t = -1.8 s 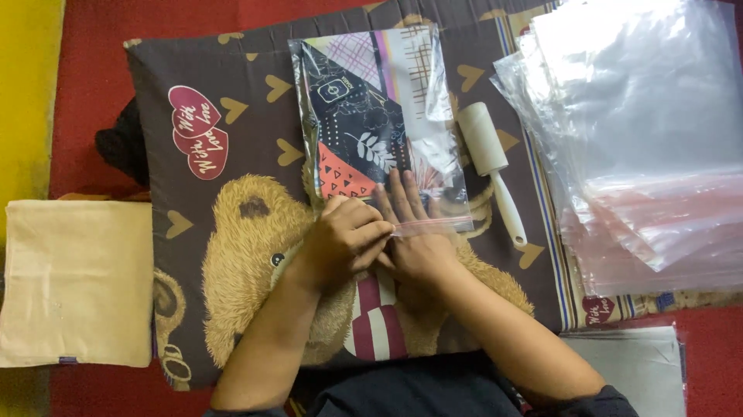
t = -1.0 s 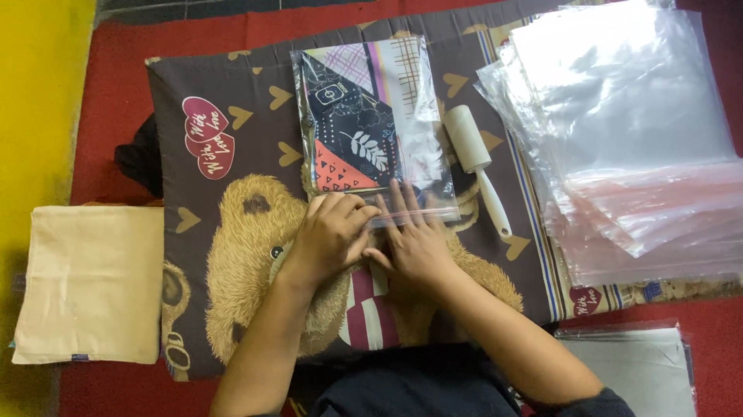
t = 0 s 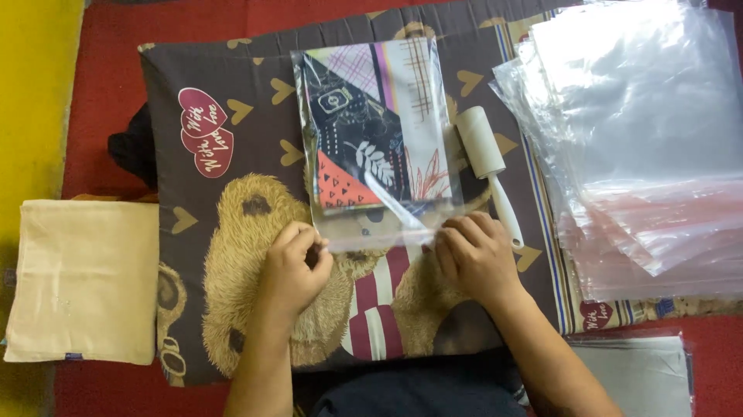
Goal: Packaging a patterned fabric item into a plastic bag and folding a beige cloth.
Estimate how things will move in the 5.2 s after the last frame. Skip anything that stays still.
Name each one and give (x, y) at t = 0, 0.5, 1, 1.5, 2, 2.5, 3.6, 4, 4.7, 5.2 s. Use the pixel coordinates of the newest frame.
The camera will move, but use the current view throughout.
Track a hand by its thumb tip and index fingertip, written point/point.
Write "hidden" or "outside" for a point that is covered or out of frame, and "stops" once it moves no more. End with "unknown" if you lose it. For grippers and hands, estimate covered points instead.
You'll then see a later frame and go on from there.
clear zip bag with patterned fabric: (376, 141) (381, 166) (377, 165) (380, 164) (382, 162) (382, 165) (375, 163) (382, 165) stops
left hand: (327, 251)/(325, 250) (322, 273)/(327, 275) (351, 255)/(325, 242) (431, 331)/(430, 328) (439, 328)/(442, 324) (426, 333)/(444, 317) (403, 264)/(385, 213) (405, 268)/(391, 214) (376, 227)/(351, 183) (411, 280)/(409, 247)
right hand: (437, 234)/(436, 235) (435, 266)/(425, 254) (434, 255)/(429, 251) (434, 255)/(430, 250) (433, 257)/(429, 249) (433, 256)/(430, 247) (365, 203)/(365, 156) (378, 195)/(384, 147) (419, 245)/(426, 198) (434, 274)/(432, 261)

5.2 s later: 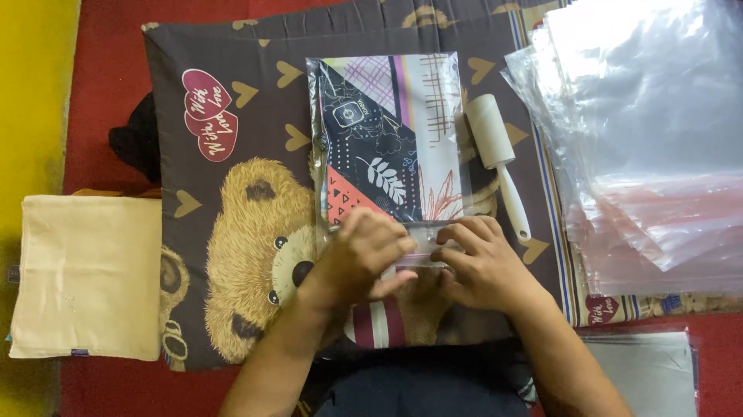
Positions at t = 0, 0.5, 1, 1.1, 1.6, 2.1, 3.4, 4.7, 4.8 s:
left hand: (416, 275)/(414, 242) (413, 256)/(417, 252) (422, 265)/(426, 248) (431, 268)/(435, 248) (434, 243)/(431, 254) (436, 244)/(434, 257) (419, 244)/(419, 254) (398, 252)/(395, 253) (396, 251)/(392, 258)
right hand: (439, 270)/(437, 256) (454, 258)/(446, 249) (460, 252)/(462, 249) (460, 251)/(462, 248) (467, 248)/(466, 247) (470, 249)/(465, 246) (441, 249)/(438, 244) (425, 255)/(424, 246) (424, 254)/(423, 245)

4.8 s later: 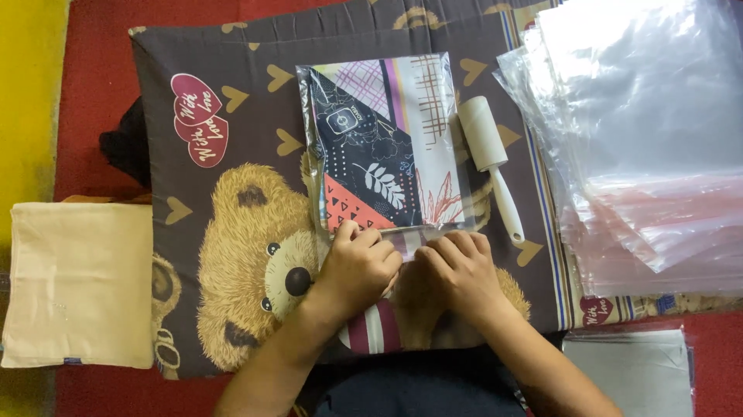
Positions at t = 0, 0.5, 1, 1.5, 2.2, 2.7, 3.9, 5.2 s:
clear zip bag with patterned fabric: (383, 162) (386, 164) (382, 166) (382, 164) (383, 165) (385, 165) (386, 234) (393, 217)
left hand: (391, 254)/(386, 261) (389, 254)/(380, 259) (377, 261)/(375, 259) (363, 262)/(364, 263) (354, 261)/(347, 265) (345, 265)/(342, 263) (332, 335)/(332, 328) (337, 268)/(320, 219)
right hand: (418, 256)/(418, 247) (410, 254)/(411, 254) (393, 256)/(395, 258) (380, 258)/(382, 261) (381, 257)/(383, 261) (365, 257)/(372, 264) (465, 318)/(434, 277) (454, 231)/(479, 187)

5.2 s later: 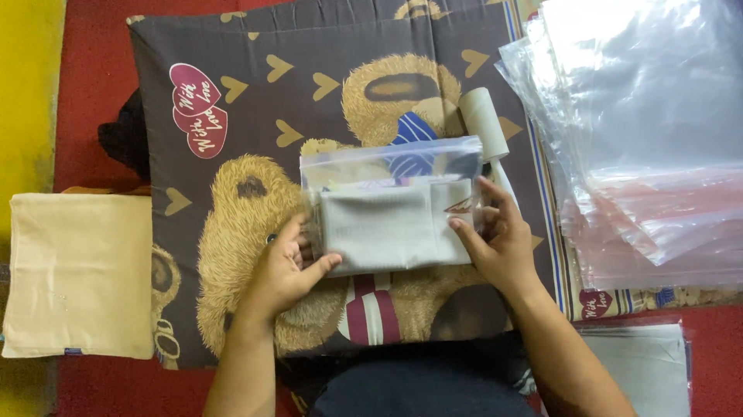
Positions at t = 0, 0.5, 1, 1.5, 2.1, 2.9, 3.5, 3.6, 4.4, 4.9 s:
left hand: (336, 262)/(320, 213) (331, 244)/(283, 188) (327, 241)/(266, 191) (387, 221)/(381, 178) (382, 219)/(381, 181) (373, 225)/(378, 187) (383, 218)/(381, 178) (383, 218)/(381, 178) (406, 232)/(399, 190) (398, 239)/(391, 189)
right hand: (454, 224)/(480, 180) (456, 225)/(492, 184) (451, 227)/(468, 201) (389, 227)/(388, 183) (383, 227)/(386, 183) (374, 238)/(366, 187) (398, 227)/(413, 170) stops

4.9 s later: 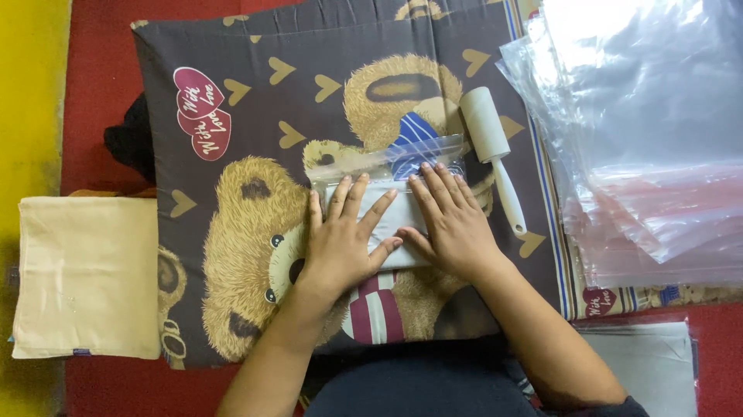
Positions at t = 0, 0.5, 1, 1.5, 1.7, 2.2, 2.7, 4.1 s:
clear zip bag with patterned fabric: (391, 206) (388, 207) (386, 207) (386, 206) (384, 206) (388, 205) (386, 207) (411, 191)
left hand: (400, 241)/(393, 191) (400, 238)/(391, 192) (395, 243)/(389, 191) (397, 244)/(382, 185) (395, 243)/(381, 184) (394, 246)/(381, 185) (399, 247)/(382, 185) (350, 152)/(397, 155)
right hand: (400, 231)/(411, 175) (388, 234)/(398, 180) (384, 246)/(394, 183) (386, 250)/(394, 184) (384, 247)/(394, 183) (374, 265)/(375, 200) (414, 244)/(431, 187) (421, 286)/(416, 281)

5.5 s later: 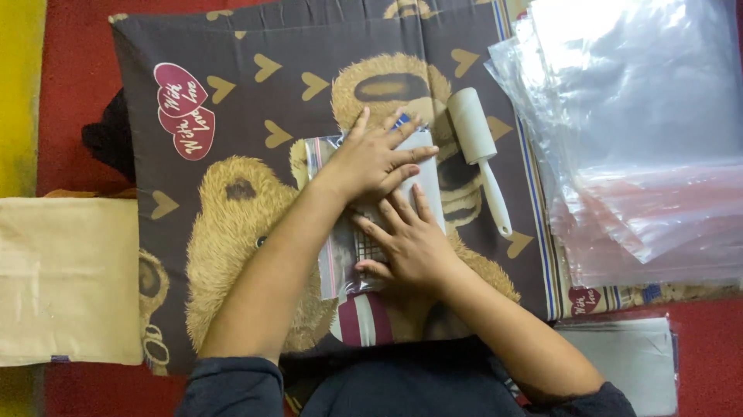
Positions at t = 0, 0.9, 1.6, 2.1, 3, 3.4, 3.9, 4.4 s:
left hand: (416, 167)/(432, 151) (423, 180)/(434, 146) (408, 171)/(432, 148) (386, 146)/(400, 125) (415, 179)/(419, 156) (427, 184)/(436, 157) (368, 144)/(364, 116) (319, 156)/(316, 147)
right hand: (359, 268)/(363, 221) (371, 333)/(364, 273) (355, 263)/(366, 193) (359, 267)/(352, 218) (360, 264)/(369, 229) (358, 264)/(358, 225) (357, 263)/(348, 213) (334, 208)/(343, 150)

